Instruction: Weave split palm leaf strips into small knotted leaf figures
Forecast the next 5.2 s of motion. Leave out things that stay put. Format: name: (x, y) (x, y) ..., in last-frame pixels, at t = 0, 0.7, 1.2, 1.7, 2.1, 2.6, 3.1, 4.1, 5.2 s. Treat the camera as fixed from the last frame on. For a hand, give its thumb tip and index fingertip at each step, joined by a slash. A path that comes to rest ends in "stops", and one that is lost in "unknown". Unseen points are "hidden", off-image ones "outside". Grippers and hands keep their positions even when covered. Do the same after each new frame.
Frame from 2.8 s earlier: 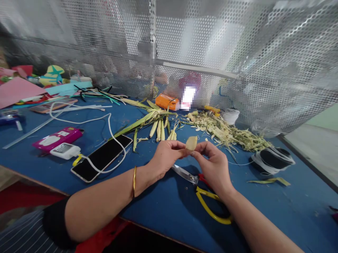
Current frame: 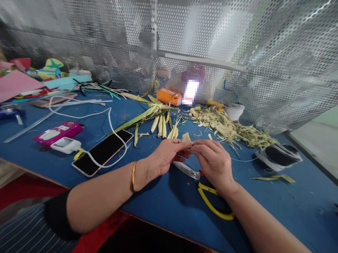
pale palm leaf strip: (186, 139) (193, 140) (190, 138) (193, 140) (193, 142) (192, 140) (192, 142) stops
left hand: (196, 143)/(190, 150) (195, 146)/(195, 151) (193, 144)/(191, 151) (194, 145)/(194, 150) (195, 147)/(192, 153) (194, 146)/(193, 149) (193, 142)/(192, 148) (194, 143)/(196, 150) (194, 145)/(196, 148)
right hand: (196, 149)/(189, 153) (197, 145)/(200, 147) (197, 146)/(193, 148) (197, 145)/(198, 148) (195, 144)/(195, 142) (199, 145)/(195, 148) (197, 146)/(194, 149) (199, 145)/(195, 146) (195, 145)/(194, 144)

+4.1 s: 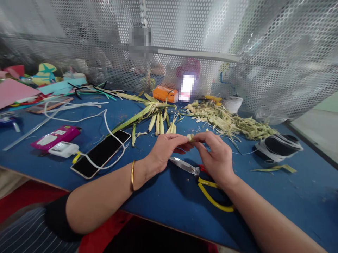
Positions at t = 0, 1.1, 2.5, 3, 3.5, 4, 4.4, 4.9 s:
pale palm leaf strip: (190, 138) (190, 139) (189, 143) (190, 142) (191, 142) (180, 131) (177, 129) (200, 152)
left hand: (190, 139)/(193, 146) (191, 141)/(193, 144) (195, 145)/(194, 148) (190, 144)/(192, 143) (191, 142)/(192, 143) (181, 130)/(180, 137) (177, 128)/(178, 134) (202, 151)/(196, 155)
right hand: (196, 141)/(192, 142) (192, 141)/(191, 140) (192, 141)/(192, 144) (192, 140)/(193, 143) (194, 138)/(193, 141) (222, 189)/(204, 163) (230, 189)/(212, 165) (204, 154)/(200, 156)

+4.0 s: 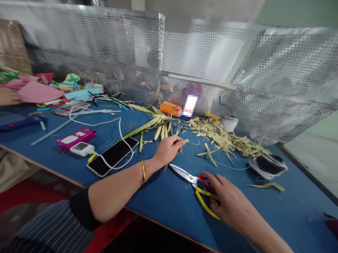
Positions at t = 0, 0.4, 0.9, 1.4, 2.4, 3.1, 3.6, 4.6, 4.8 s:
pale palm leaf strip: (184, 142) (181, 140) (200, 161) (210, 151) (186, 135) (185, 143) hidden hidden hidden
cross-shaped knotted leaf figure: (209, 153) (209, 153) (209, 153) (209, 153) (195, 139) (193, 145) (192, 147) (196, 152) (197, 152)
left hand: (184, 142)/(184, 147) (182, 140)/(181, 145) (201, 160)/(197, 164) (209, 150)/(207, 153) (197, 136)/(196, 137) (186, 133)/(193, 143) (192, 143)/(194, 145) (195, 149)/(201, 147) (196, 150)/(202, 148)
right hand: (218, 199)/(202, 174) (226, 199)/(210, 176) (203, 163)/(200, 165) (214, 150)/(213, 153) (226, 145)/(223, 147) (203, 145)/(203, 148) (227, 138)/(227, 138) (200, 150)/(201, 155) (200, 150)/(200, 153)

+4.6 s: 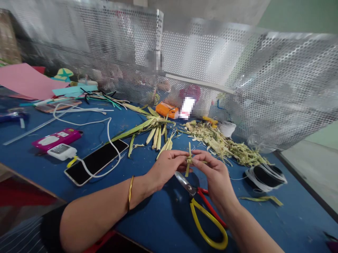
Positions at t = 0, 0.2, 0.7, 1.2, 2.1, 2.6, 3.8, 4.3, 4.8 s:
cross-shaped knotted leaf figure: (189, 160) (190, 160) (190, 161) (190, 161) (193, 159) (195, 162) (193, 161) (194, 165) (191, 165)
left hand: (188, 157)/(194, 155) (189, 159)/(196, 156) (193, 163)/(198, 159) (195, 162)/(198, 160) (193, 164)/(197, 165) (196, 166)/(197, 163) (197, 161)/(193, 157) (197, 163)/(191, 160) (193, 164)/(191, 161)
right hand: (193, 160)/(194, 164) (193, 159)/(194, 162) (192, 160)/(194, 164) (194, 158)/(195, 163) (197, 161)/(194, 165) (197, 159)/(202, 157) (197, 159)/(200, 160) (197, 159)/(200, 160) (195, 159)/(196, 160)

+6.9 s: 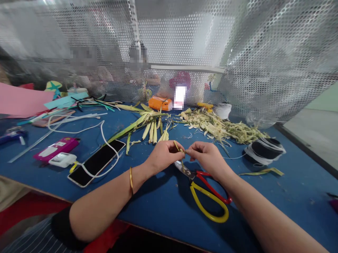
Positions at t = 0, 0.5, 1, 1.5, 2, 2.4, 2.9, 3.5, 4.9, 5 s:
cross-shaped knotted leaf figure: (180, 150) (180, 152) (182, 155) (181, 154) (183, 167) (177, 159) (174, 150) (176, 149) stops
scissors with red and yellow handles: (198, 184) (198, 184) (198, 184) (198, 184) (198, 184) (197, 187) (213, 191) (225, 189) (229, 176) (229, 176)
thin white thread: (235, 157) (221, 155) (212, 153) (232, 149) (219, 161) (212, 154) (207, 150) (206, 150) (230, 146) (230, 147)
left hand: (186, 156)/(185, 154) (184, 150)/(182, 151) (184, 149)/(183, 151) (184, 152)/(186, 154) (185, 164)/(185, 167) (182, 155)/(182, 157) (177, 146)/(177, 146) (178, 147)/(177, 148) (180, 150)/(180, 151) (180, 147)/(180, 150)
right hand: (185, 150)/(190, 156) (193, 146)/(192, 148) (214, 154)/(213, 154) (214, 154)/(210, 156) (181, 188)/(182, 190) (193, 185)/(189, 179) (232, 213)/(214, 177) (230, 187)/(220, 193) (187, 144)/(188, 149) (187, 143)/(189, 148)

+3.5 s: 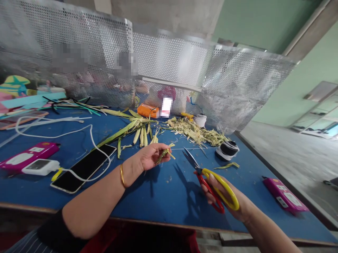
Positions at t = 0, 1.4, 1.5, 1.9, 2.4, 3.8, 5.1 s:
cross-shaped knotted leaf figure: (167, 150) (168, 154) (168, 152) (169, 154) (173, 157) (173, 158) (176, 164)
scissors with red and yellow handles: (204, 177) (207, 167) stops
thin white thread: (191, 148) (207, 145) (207, 145) (206, 146) stops
left hand: (169, 149)/(169, 149) (171, 151)/(171, 152) (171, 149)/(171, 151) (172, 149)/(171, 151) (177, 153)/(174, 156) (176, 156)/(174, 157) (179, 164)/(177, 165)
right hand: (208, 173)/(202, 181) (176, 146)/(177, 150) (177, 145)/(178, 149) (179, 148)/(176, 147) (174, 148)/(176, 153) (176, 150)/(174, 155) (175, 159)/(176, 164)

